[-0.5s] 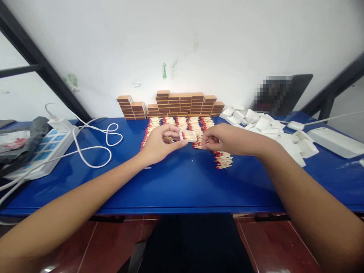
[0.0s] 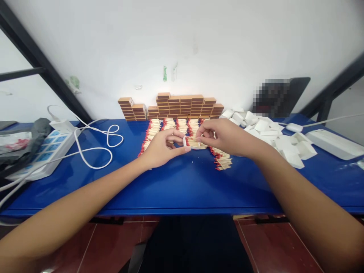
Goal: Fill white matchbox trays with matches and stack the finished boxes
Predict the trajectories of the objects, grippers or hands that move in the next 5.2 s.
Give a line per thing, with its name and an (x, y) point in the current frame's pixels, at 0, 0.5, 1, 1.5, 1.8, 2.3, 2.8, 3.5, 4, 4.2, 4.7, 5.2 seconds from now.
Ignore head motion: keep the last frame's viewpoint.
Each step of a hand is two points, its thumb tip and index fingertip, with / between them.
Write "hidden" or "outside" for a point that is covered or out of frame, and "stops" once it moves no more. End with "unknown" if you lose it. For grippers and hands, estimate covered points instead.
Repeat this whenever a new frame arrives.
right hand: (195, 139)/(200, 142) (194, 141)/(199, 143) (194, 142)/(199, 144) (192, 143)/(198, 145) (192, 142)/(195, 144) (193, 142)/(197, 145) (198, 136)/(200, 140) (206, 150)/(208, 151) (202, 154)/(202, 155) (204, 149)/(204, 151) (205, 150)/(208, 151) (205, 154)/(207, 156)

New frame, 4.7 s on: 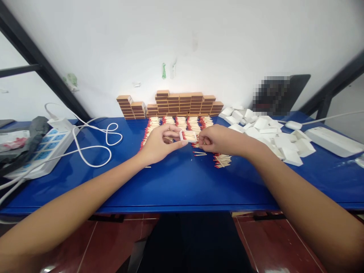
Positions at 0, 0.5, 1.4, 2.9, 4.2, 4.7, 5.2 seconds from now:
white matchbox tray full of matches: (188, 136) (188, 136) (189, 137) (190, 139) (186, 136) (177, 125) (175, 120)
brown matchbox sleeve: (218, 103) (218, 103) (218, 103) (218, 103) (216, 103) (224, 90) (192, 116)
left hand: (190, 143)/(180, 134) (190, 144)/(181, 135) (189, 145)/(181, 135) (191, 147)/(183, 137) (187, 142)/(178, 135) (179, 132)/(169, 125) (179, 128)/(169, 122)
right hand: (204, 148)/(207, 149) (205, 152)/(206, 154) (204, 158)/(207, 159) (196, 137)/(198, 138) (213, 102)/(217, 106) (223, 86)/(227, 97) (194, 109)/(203, 124)

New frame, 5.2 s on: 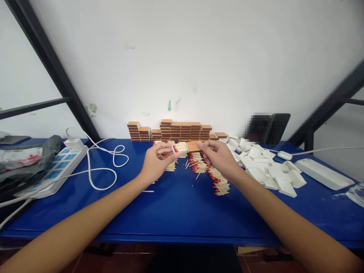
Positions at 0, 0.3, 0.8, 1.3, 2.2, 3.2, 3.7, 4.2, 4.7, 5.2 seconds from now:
white matchbox tray full of matches: (180, 148) (182, 148) (182, 150) (183, 150) (184, 152) (181, 156) (181, 155) hidden hidden hidden
brown matchbox sleeve: (195, 146) (195, 147) (195, 147) (195, 147) (194, 150) (188, 155) (186, 155) (183, 157) (145, 130) (145, 127)
left hand: (183, 156)/(174, 148) (184, 158)/(175, 149) (185, 158)/(176, 152) (185, 159)/(177, 150) (186, 162)/(178, 152) (184, 156)/(179, 153) (186, 162)/(182, 152) (188, 165)/(182, 152) (139, 129)/(138, 128) (137, 134)/(132, 126)
right hand: (197, 141)/(204, 153) (198, 142)/(204, 153) (198, 142)/(204, 153) (199, 142)/(202, 151) (197, 143)/(202, 152) (189, 151)/(190, 151) (190, 151)/(184, 151) (185, 154)/(178, 151) (154, 131)/(160, 129) (146, 130)/(151, 131)

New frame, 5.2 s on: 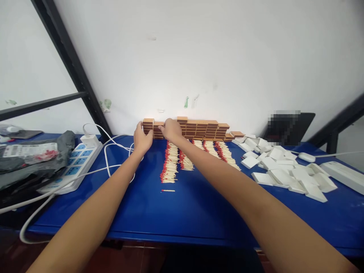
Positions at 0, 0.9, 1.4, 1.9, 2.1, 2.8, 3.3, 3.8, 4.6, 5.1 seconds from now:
white matchbox tray: hidden hidden (246, 142) (201, 169) (206, 159) (208, 161) (200, 160) (201, 162) (203, 164) (204, 165)
left hand: (151, 131)/(146, 122) (184, 145)/(185, 145) (193, 151)/(193, 151) (205, 179)/(198, 165) (201, 168)/(196, 166) (202, 169)/(198, 159) (198, 167)/(194, 160) (198, 168)/(192, 163) (201, 171)/(197, 165) (202, 172)/(196, 166)
right hand: (160, 127)/(164, 127) (235, 126)/(237, 130) (248, 147)/(249, 149) (209, 172)/(211, 178) (215, 161)/(216, 165) (213, 163)/(213, 166) (218, 165)/(219, 164) (222, 170)/(226, 169) (220, 166)/(223, 165) (218, 163)/(223, 163)

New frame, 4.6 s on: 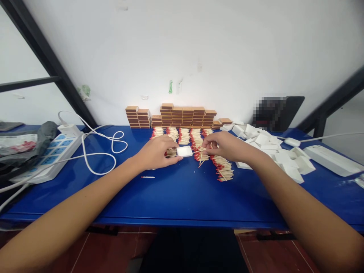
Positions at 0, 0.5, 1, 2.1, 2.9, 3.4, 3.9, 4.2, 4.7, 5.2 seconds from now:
white matchbox tray: (184, 152) (185, 152) (189, 157) stops
small bunch of red-tipped matches: hidden (201, 146) (190, 151) (189, 155) (191, 156) stops
left hand: (182, 158)/(180, 152) (182, 159)/(179, 154) (187, 163)/(184, 157) stops
right hand: (201, 152)/(206, 152) (198, 149)/(205, 150) (189, 155)/(193, 155) (191, 158)/(193, 159) (194, 159)/(197, 160) stops

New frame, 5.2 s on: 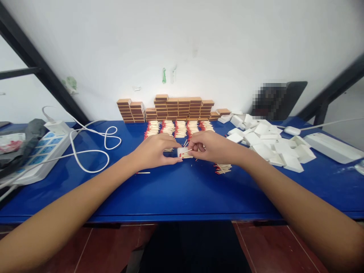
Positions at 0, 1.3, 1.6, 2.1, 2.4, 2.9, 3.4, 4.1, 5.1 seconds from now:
right hand: (191, 153)/(192, 155) (191, 157)/(197, 156) (192, 156)/(195, 154) (195, 155)/(194, 158) (195, 155)/(196, 156) (199, 158)/(199, 160) (198, 155)/(200, 158) (199, 158)/(201, 161) (202, 158)/(202, 160)

